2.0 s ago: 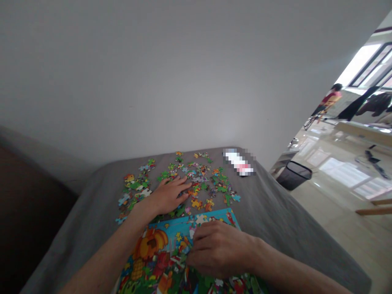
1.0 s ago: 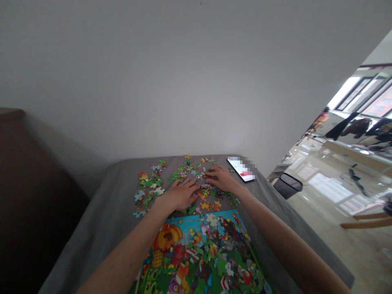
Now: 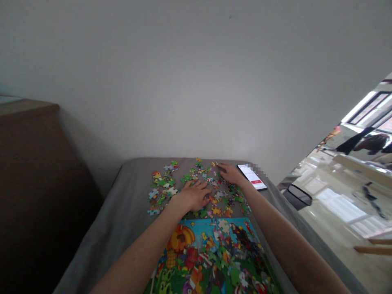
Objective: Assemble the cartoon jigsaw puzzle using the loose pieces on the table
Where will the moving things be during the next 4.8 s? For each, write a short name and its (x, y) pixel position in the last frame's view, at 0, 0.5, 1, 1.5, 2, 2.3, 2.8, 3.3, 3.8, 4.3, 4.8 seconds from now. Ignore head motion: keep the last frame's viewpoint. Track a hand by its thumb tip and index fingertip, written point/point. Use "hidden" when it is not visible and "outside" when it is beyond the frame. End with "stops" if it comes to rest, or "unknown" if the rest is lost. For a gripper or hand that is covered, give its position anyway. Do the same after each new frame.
small orange patterned puzzle piece: (214, 164) (223, 162) (209, 247) hidden hidden hidden hidden hidden hidden hidden hidden
left hand: (210, 200)/(212, 191) (210, 201)/(212, 193) (209, 202)/(211, 193) (210, 202)/(212, 194) (211, 204)/(213, 195) (211, 205)/(211, 197) (211, 205)/(211, 197) (209, 195)/(215, 189) (171, 189)/(169, 167) (169, 203)/(171, 168) (169, 186)/(166, 165)
right hand: (221, 171)/(217, 165) (219, 165)/(217, 162) (194, 273)/(199, 264) (195, 167)/(192, 162) (170, 172)/(167, 168) (173, 173)/(169, 172) (171, 171)/(168, 168) (231, 184)/(226, 183) (242, 203)/(235, 199) stops

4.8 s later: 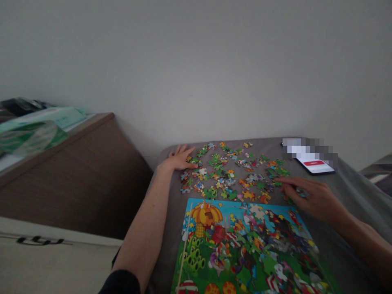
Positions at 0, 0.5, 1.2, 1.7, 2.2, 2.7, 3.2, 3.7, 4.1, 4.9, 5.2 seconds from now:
left hand: (197, 168)/(194, 149) (204, 173)/(201, 149) (207, 175)/(206, 152) (224, 167)/(223, 155) (217, 164)/(214, 152) (215, 170)/(213, 150) (212, 170)/(211, 151) (210, 164)/(209, 158) (200, 162)/(204, 155) (207, 161)/(209, 158) (221, 173)/(220, 172)

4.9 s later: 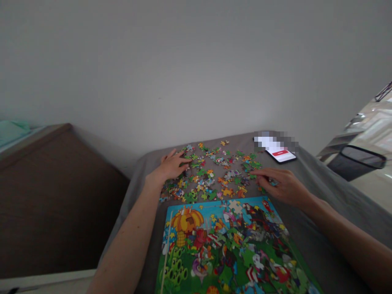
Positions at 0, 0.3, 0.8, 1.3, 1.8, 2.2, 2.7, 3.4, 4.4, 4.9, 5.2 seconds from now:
left hand: (187, 165)/(190, 162) (200, 176)/(200, 175) (211, 177)/(205, 174) (212, 192)/(206, 184) (219, 186)/(211, 182) (214, 181)/(209, 179) (223, 189)/(227, 184) (227, 183)/(231, 173) (237, 191)/(239, 178) (239, 184)/(238, 185) (239, 182)/(241, 177)
right hand: (260, 177)/(249, 176) (260, 178)/(249, 176) (260, 178)/(249, 176) (259, 178)/(248, 176) (259, 177)/(248, 176) (259, 175)/(248, 174) (265, 174)/(253, 171) (266, 172)/(255, 169) (253, 182)/(239, 170) (256, 181)/(244, 172) (268, 172)/(251, 166)

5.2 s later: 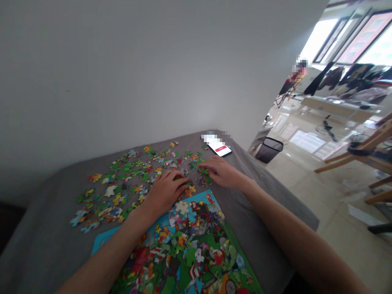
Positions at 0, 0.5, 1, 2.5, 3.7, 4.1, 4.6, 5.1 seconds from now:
left hand: (187, 185)/(189, 180) (184, 183)/(184, 178) (162, 172)/(166, 168) (165, 175)/(168, 172) (166, 176)/(171, 173) stops
right hand: (210, 171)/(197, 167) (202, 184)/(199, 181) (198, 186)/(197, 184) (215, 167)/(209, 166) (215, 167)/(204, 159) (210, 168)/(199, 161) (210, 164)/(201, 161) (195, 171)/(189, 161)

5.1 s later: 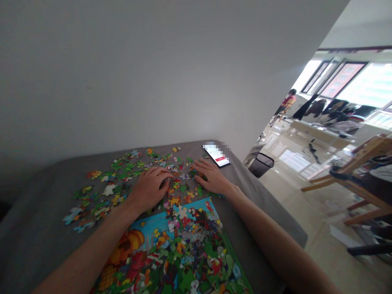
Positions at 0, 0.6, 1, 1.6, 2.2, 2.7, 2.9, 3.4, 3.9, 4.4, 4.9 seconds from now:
pink and blue puzzle piece: hidden hidden hidden hidden (181, 191) (165, 233) hidden hidden hidden hidden hidden
left hand: (169, 180)/(174, 179) (164, 178)/(168, 172) (174, 188)/(176, 176) (171, 186)/(175, 175) (171, 188)/(178, 179) (174, 190)/(182, 181) (177, 190)/(182, 182) (180, 193)/(182, 184) (142, 171)/(143, 159) (168, 182)/(171, 174) (140, 172)/(143, 165)
right hand: (196, 177)/(191, 167) (200, 185)/(194, 172) (195, 185)/(191, 179) (187, 174)/(182, 168) (179, 188)/(181, 192) (163, 270)/(157, 258) (173, 181)/(169, 181) (177, 184)/(171, 175) (173, 191)/(165, 177) (175, 185)/(173, 173) (174, 186)/(172, 176)

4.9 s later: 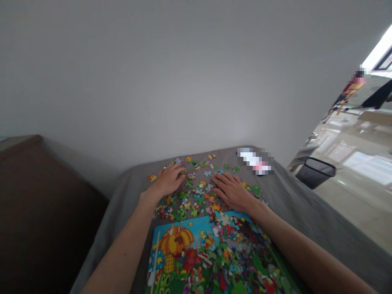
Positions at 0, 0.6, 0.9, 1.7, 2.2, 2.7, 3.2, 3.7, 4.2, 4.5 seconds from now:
orange and yellow puzzle piece: (152, 178) (152, 178) (152, 178) hidden hidden (156, 176) (154, 187) (153, 186) hidden hidden
left hand: (184, 175)/(185, 170) (178, 178)/(179, 173) (182, 178)/(182, 168) (174, 174)/(176, 170) (155, 183)/(157, 177) (162, 179)/(159, 177) (158, 186)/(149, 187) (152, 196)/(146, 191) (148, 207)/(154, 192) (150, 204)/(155, 193)

